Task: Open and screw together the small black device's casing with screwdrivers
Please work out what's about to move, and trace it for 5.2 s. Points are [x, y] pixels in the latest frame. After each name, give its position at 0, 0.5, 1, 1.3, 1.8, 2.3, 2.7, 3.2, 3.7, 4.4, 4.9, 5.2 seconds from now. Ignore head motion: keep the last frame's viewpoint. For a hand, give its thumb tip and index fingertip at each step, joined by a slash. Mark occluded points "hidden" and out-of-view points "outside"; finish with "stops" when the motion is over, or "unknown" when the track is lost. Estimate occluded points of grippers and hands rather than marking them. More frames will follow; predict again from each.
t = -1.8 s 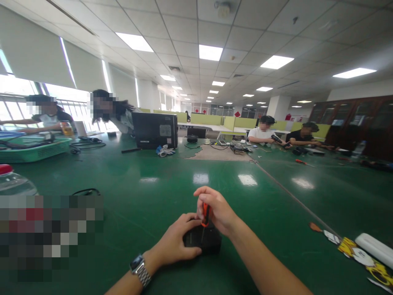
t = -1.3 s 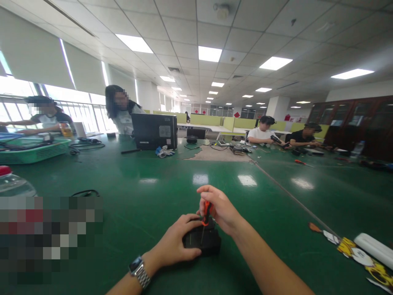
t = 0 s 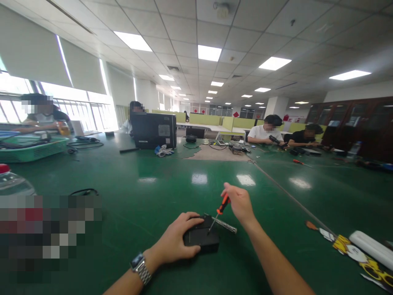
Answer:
orange and black screwdriver: [220, 211] [234, 210] [229, 211] stops
slim clear-handled screwdriver: [225, 225] [225, 225] [220, 212] [222, 216] [223, 220] [222, 221] [214, 220] [227, 230] [227, 235] [229, 233] [230, 234] [227, 235]
left hand: [197, 250]/[206, 221] [194, 247]/[204, 218] [198, 245]/[202, 215] [197, 243]/[200, 213] unknown
right hand: [225, 184]/[222, 196] [240, 215]/[239, 213] [227, 217]/[225, 218] [232, 216]/[225, 213] [232, 218]/[227, 218] [226, 220]/[228, 227] [217, 228]/[216, 224] [232, 228]/[233, 234] [232, 232]/[236, 239] [233, 231]/[239, 240] [234, 231]/[239, 239] [231, 233]/[235, 240]

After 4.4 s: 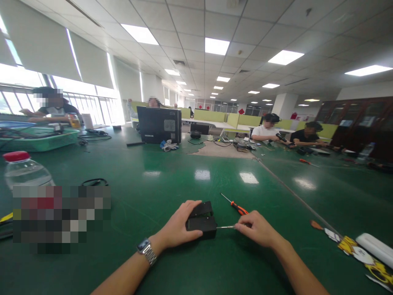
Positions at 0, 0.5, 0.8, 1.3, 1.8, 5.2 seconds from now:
slim clear-handled screwdriver: [232, 227] [232, 228] [230, 229] [230, 228] [221, 225] [265, 201]
right hand: [236, 226]/[242, 234] [237, 226]/[241, 234] [234, 228]/[238, 235] [231, 226]/[234, 232] [222, 226]/[223, 231] [236, 206]/[239, 200]

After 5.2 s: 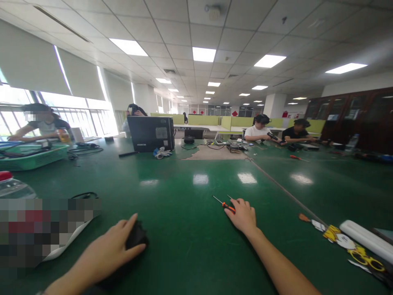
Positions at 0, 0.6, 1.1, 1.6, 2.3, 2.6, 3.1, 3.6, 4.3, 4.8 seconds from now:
small black device: hidden [222, 224] [216, 222] [214, 225] [213, 228] stops
orange and black screwdriver: [227, 206] [242, 202] [241, 194] [239, 195] [226, 187] [224, 189] [220, 190] [220, 190] [219, 191] [215, 193]
right hand: [228, 207]/[231, 201] [243, 204]/[244, 204] [242, 196]/[239, 194] [243, 199]/[247, 195] [238, 167]/[230, 179] [236, 170]/[228, 184] [228, 172]/[223, 182] [225, 173]/[222, 175] [222, 172]/[221, 174] [219, 174]/[216, 183]

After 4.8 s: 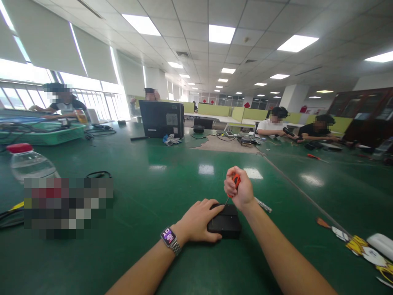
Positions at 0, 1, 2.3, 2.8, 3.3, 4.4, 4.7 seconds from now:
orange and black screwdriver: [233, 187] [229, 191] [238, 190] [238, 192] [237, 196] [231, 202] [229, 206]
right hand: [235, 167]/[230, 175] [226, 169]/[224, 171] [235, 171]/[233, 177] [233, 173]/[229, 175] [234, 179]/[228, 176] [227, 181]/[222, 189] [223, 189]/[215, 189]

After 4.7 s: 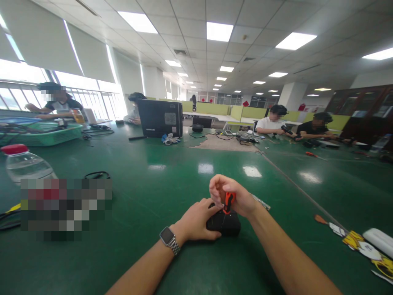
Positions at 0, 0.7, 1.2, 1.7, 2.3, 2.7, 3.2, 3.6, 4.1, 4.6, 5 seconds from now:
small black device: [223, 222] [223, 222] [223, 222] [223, 222] [223, 222] [223, 222] [223, 222] [223, 222] [223, 220] [211, 205] [211, 204]
orange and black screwdriver: hidden [229, 208] [233, 209] [232, 212] hidden [227, 206] [237, 201] [248, 213] [244, 223] stops
slim clear-handled screwdriver: [262, 203] [262, 203] [262, 203] [262, 203] [262, 203] [262, 203] [262, 203] [262, 203] [258, 197] [241, 204] [243, 204]
left hand: [219, 239]/[226, 209] [218, 240]/[226, 209] [219, 242]/[227, 209] [220, 239]/[225, 209] [220, 238]/[222, 215] [220, 239]/[224, 210] [219, 239]/[225, 206] [219, 239]/[224, 206] [221, 237]/[222, 202] [214, 215]/[208, 193] [214, 215]/[208, 192]
right hand: [221, 188]/[214, 188] [224, 192]/[221, 191] [227, 188]/[226, 192] [228, 191]/[222, 198] [215, 189]/[215, 198] [220, 181]/[219, 190] [230, 169]/[226, 177] [240, 201]/[235, 194] [253, 197]/[255, 194] [240, 199]/[239, 205] [240, 200]/[238, 205]

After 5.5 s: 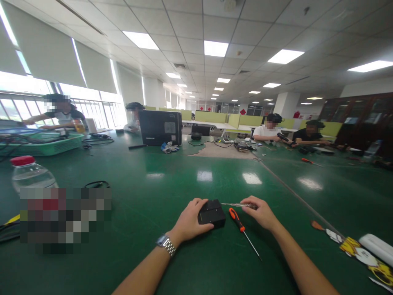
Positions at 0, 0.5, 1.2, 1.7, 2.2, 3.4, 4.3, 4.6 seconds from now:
small black device: [211, 215] [211, 215] [213, 215] [214, 218] [215, 219] [216, 218] [209, 207] [209, 207]
slim clear-handled screwdriver: [240, 205] [239, 208] [237, 208] [230, 212] [233, 212] [231, 211] [237, 210] [239, 210]
left hand: [212, 227]/[209, 201] [212, 228]/[210, 202] [216, 228]/[210, 202] [214, 234]/[215, 206] [214, 235]/[215, 207] [217, 236]/[217, 203] [210, 216]/[204, 194] [210, 215]/[204, 195]
right hand: [243, 208]/[240, 206] [243, 210]/[240, 208] [238, 210]/[237, 213] [235, 212]/[237, 216] [235, 210]/[238, 216] [232, 211]/[232, 216] [237, 210]/[238, 217] [238, 209]/[241, 217]

